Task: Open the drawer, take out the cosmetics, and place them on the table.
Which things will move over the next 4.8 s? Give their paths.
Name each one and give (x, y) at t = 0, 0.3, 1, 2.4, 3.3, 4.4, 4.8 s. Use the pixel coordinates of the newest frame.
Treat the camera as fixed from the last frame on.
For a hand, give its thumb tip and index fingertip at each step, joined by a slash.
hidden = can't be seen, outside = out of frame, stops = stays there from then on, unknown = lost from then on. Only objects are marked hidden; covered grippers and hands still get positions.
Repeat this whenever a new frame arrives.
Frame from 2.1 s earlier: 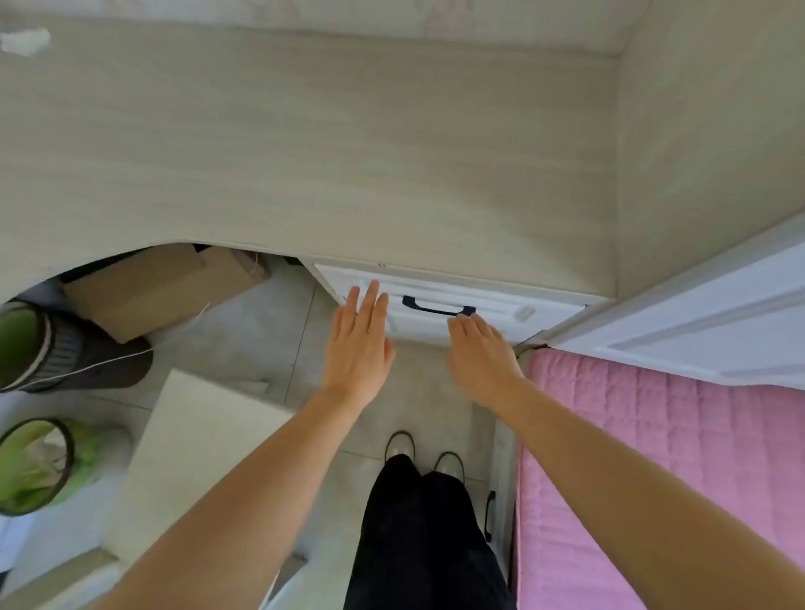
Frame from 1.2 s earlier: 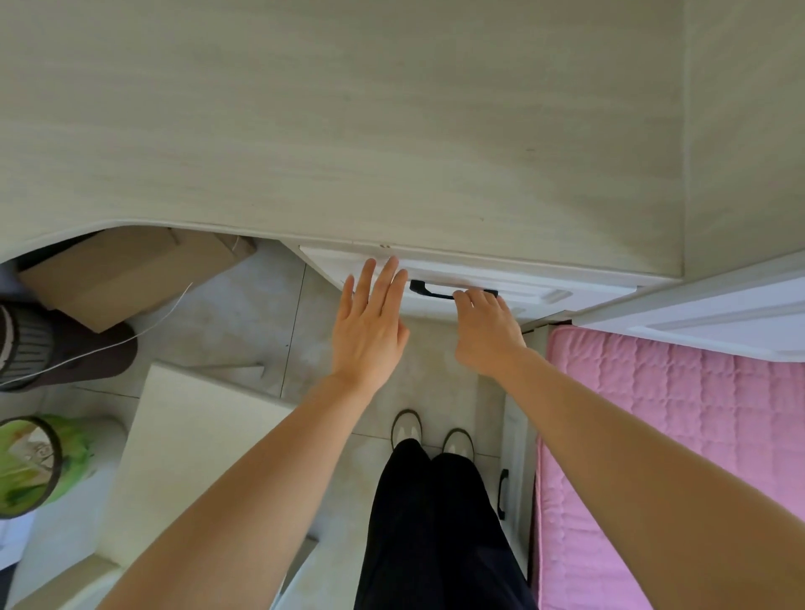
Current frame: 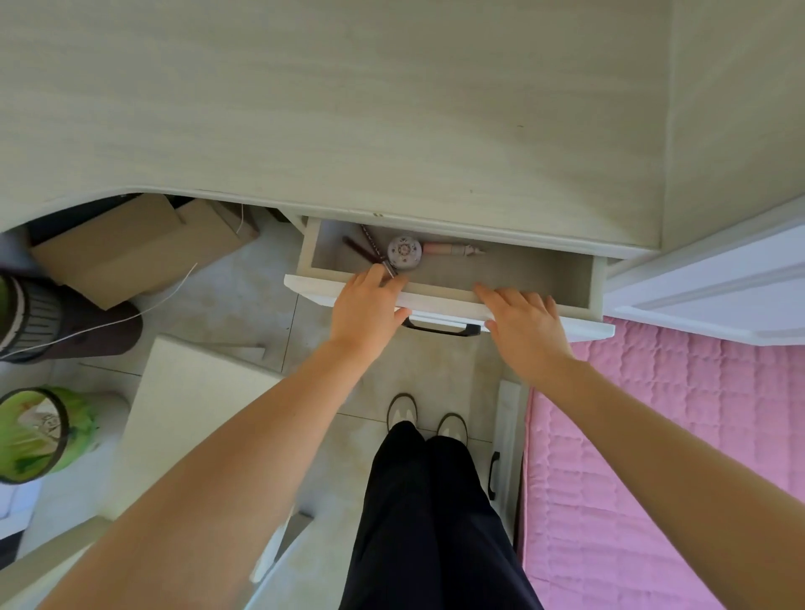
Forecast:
white drawer with black handle: (449, 279) (445, 294) (443, 335) (445, 358) stops
round silver compact with ring: hidden hidden (393, 283) (393, 283) (404, 274) (379, 277) (366, 219)
round peach compact with blue pattern: hidden (433, 259) (433, 259) (433, 259) (423, 328) (452, 317) (458, 260)
left hand: (407, 306)/(401, 273) (402, 345)/(395, 311) (383, 429)/(380, 394) (374, 341)/(380, 321) (395, 306)/(419, 256) (399, 309)/(387, 250) (396, 239)/(370, 175)
right hand: (493, 322)/(481, 283) (494, 358)/(474, 317) (469, 447)/(463, 412) (455, 365)/(448, 330) (400, 330)/(433, 291) (428, 322)/(446, 271) (441, 251)/(450, 199)

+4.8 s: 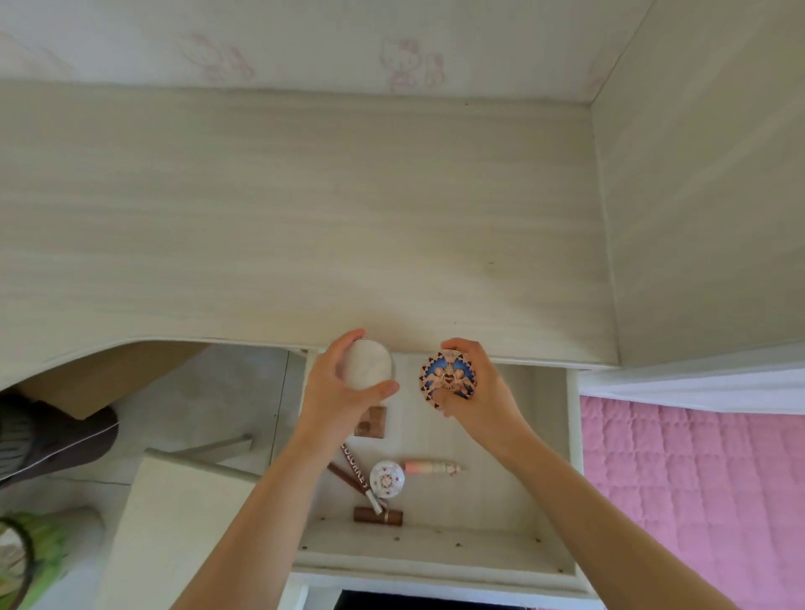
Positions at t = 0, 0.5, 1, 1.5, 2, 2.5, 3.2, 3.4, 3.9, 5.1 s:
round silver compact with ring: (366, 365) (337, 264) (343, 217) (339, 221) (340, 213) (339, 196) stops
round peach compact with blue pattern: (448, 379) (412, 264) (389, 217) (390, 221) (392, 221) (388, 200) stops
square brown eyeshadow palette: (370, 423) (370, 423) (370, 423) (370, 423) (370, 423) (370, 423) (370, 423) (370, 423) (376, 423) (347, 443)
round white floral jar: (386, 479) (386, 479) (386, 479) (386, 479) (386, 479) (386, 479) (386, 479) (386, 479) (381, 481) (425, 477)
left hand: (397, 386)/(368, 330) (353, 288)/(335, 230) (348, 237)/(345, 186) (346, 245)/(346, 193) (343, 231)/(347, 200) (347, 219)/(347, 180) (343, 408)/(346, 378) (357, 460)/(358, 430) (369, 432)/(378, 394) (370, 451)/(355, 420)
right hand: (437, 393)/(441, 348) (403, 275)/(410, 234) (382, 223)/(395, 190) (382, 223)/(406, 189) (382, 239)/(392, 209) (380, 220)/(389, 181) (399, 405)/(392, 366) (402, 463)/(396, 427) (378, 496)/(378, 447) (409, 492)/(418, 443)

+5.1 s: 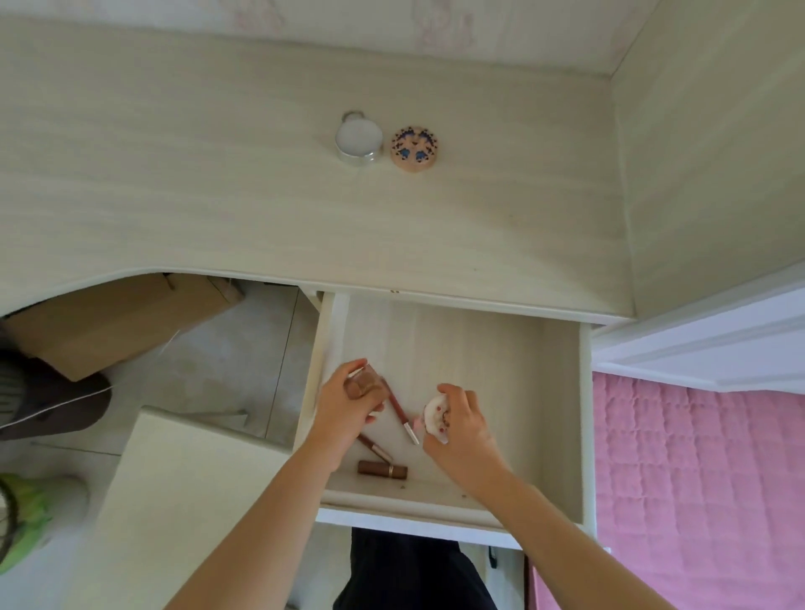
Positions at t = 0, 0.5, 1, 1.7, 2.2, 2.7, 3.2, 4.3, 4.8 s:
square brown eyeshadow palette: (362, 382) (345, 297) (355, 219) (353, 221) (351, 211) (355, 192) stops
round white floral jar: (439, 418) (437, 315) (413, 230) (402, 226) (408, 220) (410, 197) stops
dark red Colorkey lip gloss: (399, 410) (399, 410) (399, 410) (399, 410) (399, 410) (399, 410) (399, 410) (384, 440) (382, 411)
left hand: (384, 392)/(370, 362) (351, 294)/(346, 279) (361, 212)/(364, 203) (352, 216)/(353, 195) (364, 256)/(359, 218) (366, 238)/(364, 197) (364, 264)/(375, 233) (370, 425)/(384, 415) (362, 413)/(377, 406)
right hand: (422, 433)/(432, 387) (424, 331)/(434, 281) (408, 238)/(412, 197) (396, 237)/(401, 184) (403, 257)/(395, 205) (403, 234)/(397, 178) (424, 266)/(429, 217) (444, 435)/(435, 410) (447, 435)/(436, 420)

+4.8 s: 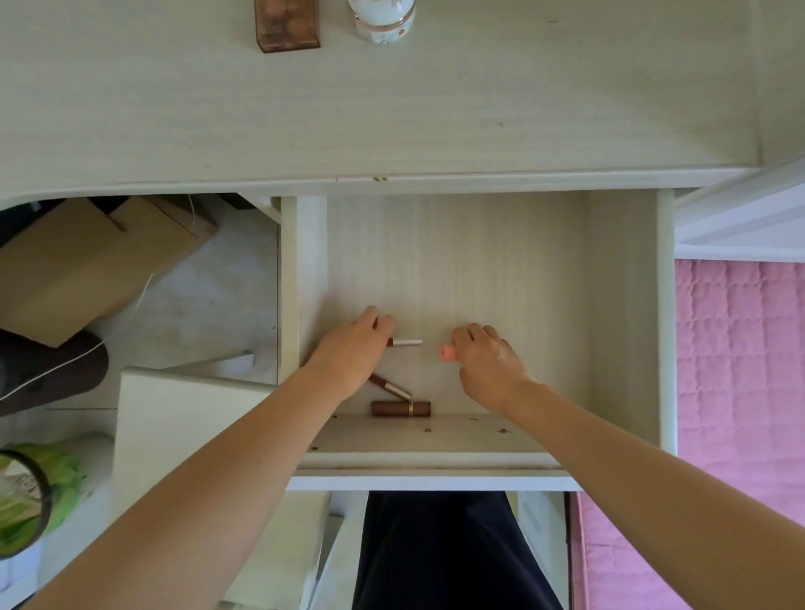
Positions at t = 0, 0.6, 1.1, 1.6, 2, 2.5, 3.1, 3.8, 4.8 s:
dark red Colorkey lip gloss: (390, 342) (388, 360) (387, 354) (379, 334) (398, 315) (453, 158) outside outside outside
slim red-brown lip gloss with metallic cap: (381, 382) (381, 382) (387, 367) (385, 337) (404, 329) (462, 201) (490, 20) outside outside
brown lipstick with gold band: (401, 409) (401, 409) (403, 408) (424, 386) (485, 362) (558, 192) outside outside outside
pink lip tube with bunny cap: (455, 352) (410, 397) (413, 402) (441, 379) (514, 367) (589, 220) outside outside outside
left hand: (366, 348)/(383, 337) (367, 367)/(380, 355) (378, 356)/(382, 353) (389, 344)/(385, 347) (416, 313)/(418, 320) (483, 152)/(482, 167) outside outside outside
right hand: (473, 360)/(458, 343) (422, 398)/(410, 393) (413, 404)/(415, 400) (436, 392)/(435, 385) (483, 383)/(485, 373) (554, 196)/(540, 192) outside outside outside

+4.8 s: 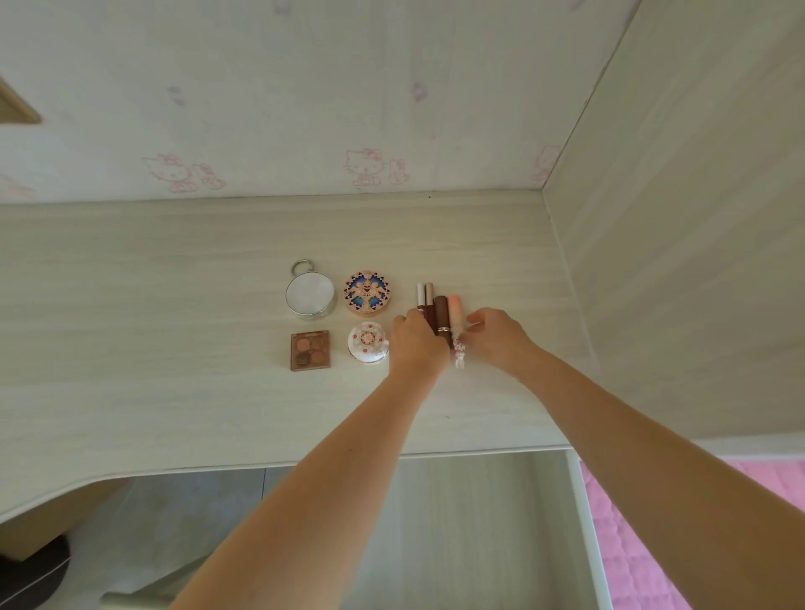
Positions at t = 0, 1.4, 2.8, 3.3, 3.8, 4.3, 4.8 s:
white drawer with black handle: (459, 535) (459, 535) (459, 535) (447, 530) (445, 512) (440, 487) (437, 488)
left hand: (426, 340)/(424, 324) outside outside outside (386, 592)/(398, 561) (383, 524)/(391, 499) (374, 511)/(374, 499)
right hand: (462, 338)/(470, 320) outside outside outside outside/(472, 566) (506, 558)/(463, 500) (474, 520)/(461, 490)

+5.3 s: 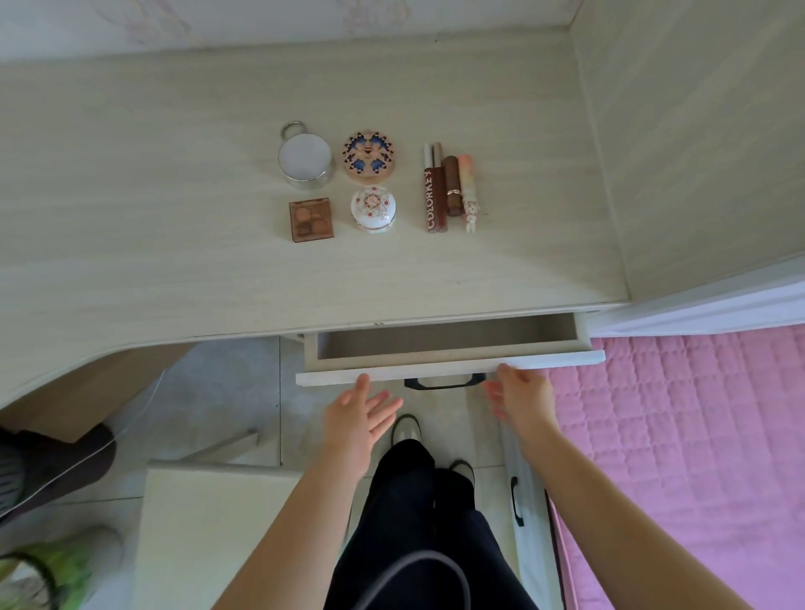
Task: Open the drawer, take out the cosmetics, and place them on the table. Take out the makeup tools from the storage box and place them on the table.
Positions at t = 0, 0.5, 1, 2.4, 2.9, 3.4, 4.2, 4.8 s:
white drawer with black handle: (449, 355) (445, 338) (445, 328) (663, 487) hidden hidden hidden hidden
left hand: (369, 377)/(378, 384) (377, 351)/(378, 350) (374, 349)/(366, 339) outside outside outside outside outside
right hand: (504, 369)/(495, 371) (503, 352)/(501, 338) (498, 342)/(495, 331) outside outside outside outside outside

